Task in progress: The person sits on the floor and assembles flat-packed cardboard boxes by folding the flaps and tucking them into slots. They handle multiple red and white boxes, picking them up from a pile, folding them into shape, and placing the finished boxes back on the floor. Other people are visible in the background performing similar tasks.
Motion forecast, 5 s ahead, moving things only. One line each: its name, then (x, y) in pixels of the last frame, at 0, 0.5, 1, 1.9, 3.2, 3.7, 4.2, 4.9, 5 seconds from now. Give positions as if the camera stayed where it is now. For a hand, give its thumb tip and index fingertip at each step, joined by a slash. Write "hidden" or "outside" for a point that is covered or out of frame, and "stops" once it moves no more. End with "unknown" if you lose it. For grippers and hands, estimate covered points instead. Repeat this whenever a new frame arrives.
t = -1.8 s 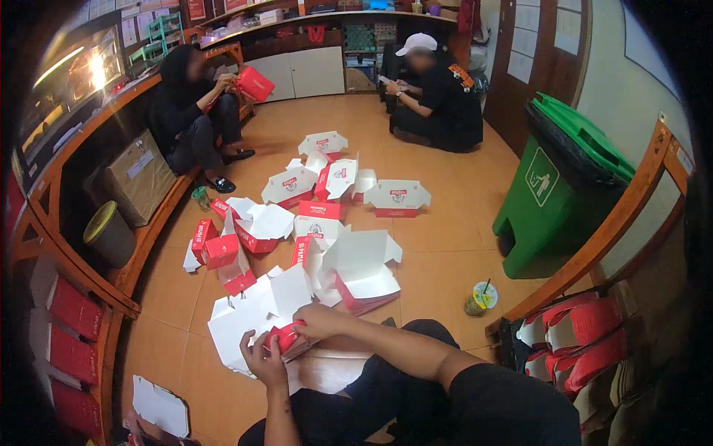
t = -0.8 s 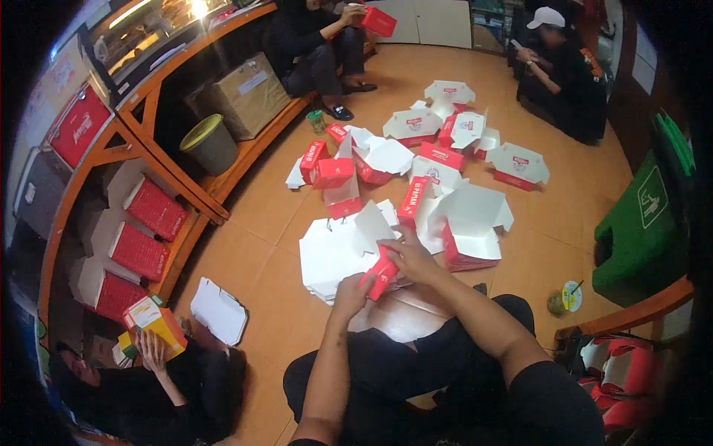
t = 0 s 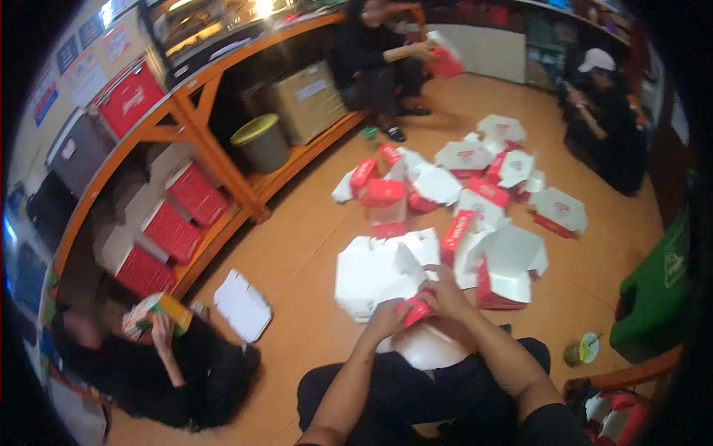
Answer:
red and white cardboard box: (414, 292) (421, 275) (428, 301) (314, 165) stops
red and white cardboard box: (365, 273) (365, 273) (365, 273) (394, 272) (385, 282) (393, 289) (389, 296) (390, 300) (394, 295)
left hand: (412, 302)/(405, 309) (411, 297)/(411, 290) (396, 287)/(400, 285) (319, 277)/(328, 269) (402, 308)/(399, 286) (393, 294)/(395, 300) (394, 304)/(394, 312) (401, 300)/(399, 294) (391, 293)/(386, 282)
right hand: (426, 287)/(427, 282) (424, 285)/(427, 281) (455, 269)/(450, 262) (401, 320)/(395, 301) (399, 307)/(400, 301) (444, 273)/(435, 269) (427, 287)/(424, 282) (421, 302)/(425, 291) (421, 294)/(427, 284)

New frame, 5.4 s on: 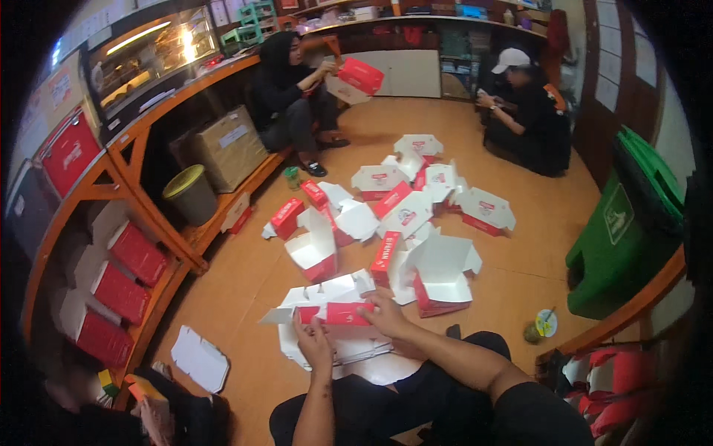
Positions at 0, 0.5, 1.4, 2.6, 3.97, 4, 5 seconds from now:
red and white cardboard box: (329, 314) (332, 310) (334, 286) (354, 317) (350, 313) (350, 316) (334, 313)
left hand: (312, 320)/(298, 311) (341, 326)/(329, 314) (289, 323)/(293, 317) (346, 329)/(337, 323) (334, 328)/(331, 341) (334, 331)/(330, 343) (307, 323)/(303, 314)
right hand: (355, 311)/(361, 300) (357, 319)/(360, 310) (371, 293)/(369, 289) (363, 324)/(370, 325) (363, 298)/(365, 300) (358, 304)/(361, 305) (365, 304)/(364, 298)

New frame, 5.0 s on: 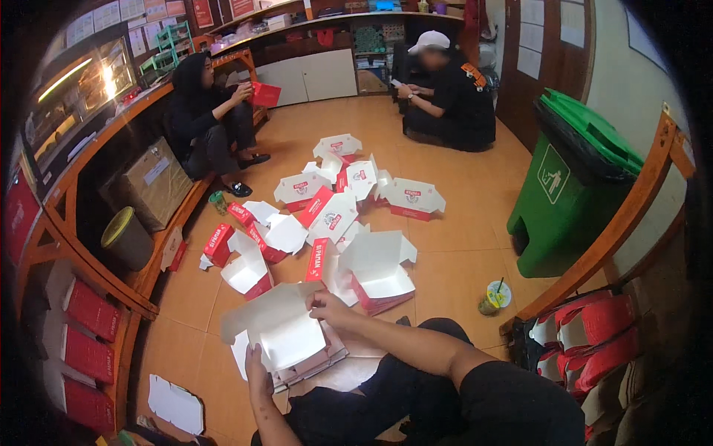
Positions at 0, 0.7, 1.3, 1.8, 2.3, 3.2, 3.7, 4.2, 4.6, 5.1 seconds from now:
red and white cardboard box: (284, 329) (294, 333) (287, 232) stops
red and white cardboard box: (245, 355) (245, 355) (245, 355) (205, 354) (220, 348) (282, 338) (275, 337) (279, 333) (293, 327) (271, 321)
left hand: (258, 345)/(254, 337) (244, 345)/(259, 337) (220, 354)/(230, 343) (229, 346)/(235, 338) (285, 351)/(284, 354) (279, 344)/(280, 340) (269, 351)/(252, 340) (275, 341)/(272, 338) (297, 343)/(287, 333) (230, 350)/(240, 339)
right hand: (309, 315)/(306, 309) (310, 328)/(309, 320) (321, 368)/(302, 360) (301, 358)/(298, 353) (309, 321)/(308, 312) (305, 332)/(307, 329) (314, 313)/(322, 315) (309, 321)/(318, 321) (309, 329)/(314, 325) (311, 314)/(306, 292)

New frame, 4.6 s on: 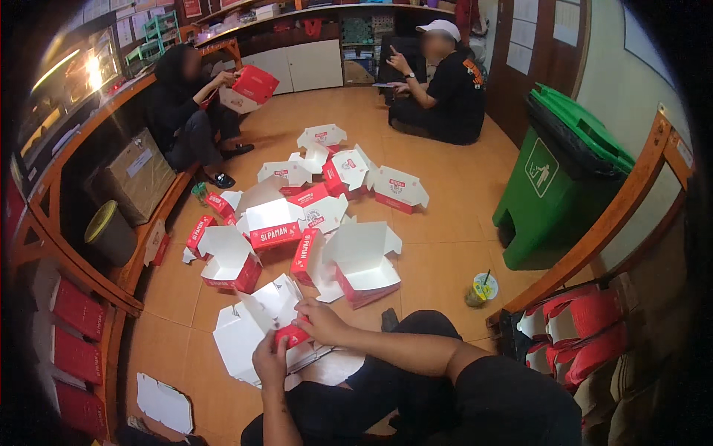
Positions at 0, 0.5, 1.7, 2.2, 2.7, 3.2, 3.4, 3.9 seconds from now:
red and white cardboard box: (278, 323) (257, 314) (284, 323) (284, 326) (288, 323) (282, 330) (274, 318) (286, 330)
left hand: (282, 337)/(272, 327) (215, 345)/(225, 334) (278, 338)/(269, 334) (279, 342)/(281, 352) (273, 342)/(276, 356) (278, 342)/(281, 349) (259, 336)/(252, 330) (253, 334)/(262, 329)
right hand: (294, 323)/(300, 318) (296, 307)/(290, 284) (296, 330)/(302, 327) (289, 317)/(286, 307) (290, 312)/(289, 307) (286, 340)/(287, 335) (292, 315)/(293, 316) (301, 294)/(292, 295)

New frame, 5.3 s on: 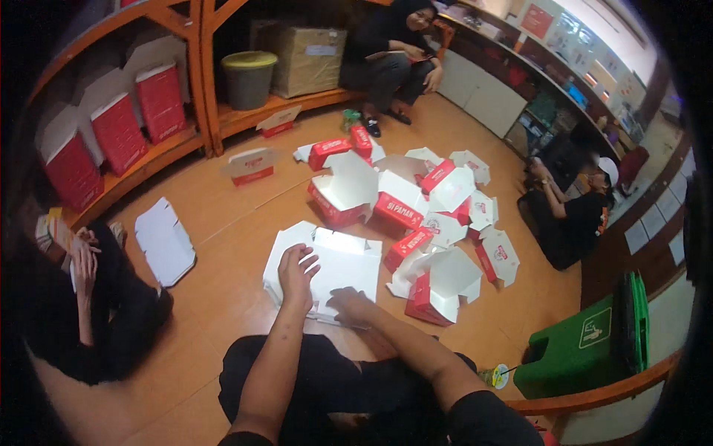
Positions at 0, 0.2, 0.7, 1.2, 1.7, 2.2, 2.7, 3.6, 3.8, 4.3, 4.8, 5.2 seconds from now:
red and white cardboard box: (329, 271) (330, 275) (339, 288) (366, 291) (369, 294) (378, 273) (378, 276) (387, 251) (381, 252) (394, 270) (398, 278) (397, 267)
left hand: (298, 247)/(306, 245) (303, 247)/(309, 245) (349, 293)/(344, 292) (340, 286)/(340, 292) (341, 288)/(340, 287) (332, 268)/(321, 246) (336, 266)/(327, 251) (300, 249)/(313, 251) (299, 251)/(310, 254) (346, 287)/(350, 277) (360, 295)/(355, 292) (364, 297)/(366, 286)
right hand: (340, 319)/(330, 303) (346, 308)/(343, 303) (379, 287)/(381, 274) (378, 279)/(379, 278) (354, 297)/(355, 290) (376, 282)/(379, 277) (377, 285)/(378, 279) (401, 271)/(420, 247) (400, 271)/(398, 262) (383, 286)/(383, 287) (382, 285)/(381, 291) (374, 289)/(372, 294)

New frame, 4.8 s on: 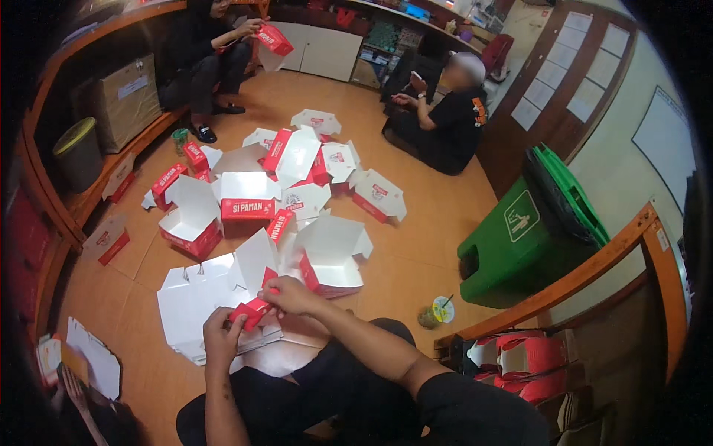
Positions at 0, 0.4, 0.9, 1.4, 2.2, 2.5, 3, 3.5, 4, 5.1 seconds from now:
red and white cardboard box: (254, 290) (248, 279) (241, 285) (248, 292) (250, 295) (248, 302) (243, 300) (119, 259) stops
red and white cardboard box: (195, 303) (195, 303) (195, 303) (195, 303) (195, 303) (195, 303) (195, 303) (195, 303) (195, 303) (161, 327)
left hand: (243, 318)/(238, 317) (250, 317)/(245, 305) (234, 305)/(233, 317) (234, 311)/(231, 322) (244, 312)/(243, 307) (211, 303)/(203, 298) (197, 299)/(206, 303) (129, 325)/(134, 316) (133, 319)/(138, 310) (214, 308)/(199, 286)
right hand: (260, 295)/(265, 300) (254, 304)/(257, 308) (256, 293)/(251, 279) (257, 285)/(255, 274) (256, 294)/(255, 289) (276, 278)/(274, 279) (265, 288)/(269, 277) (220, 288)/(215, 268) (246, 346)/(229, 335) (239, 317)/(239, 314)

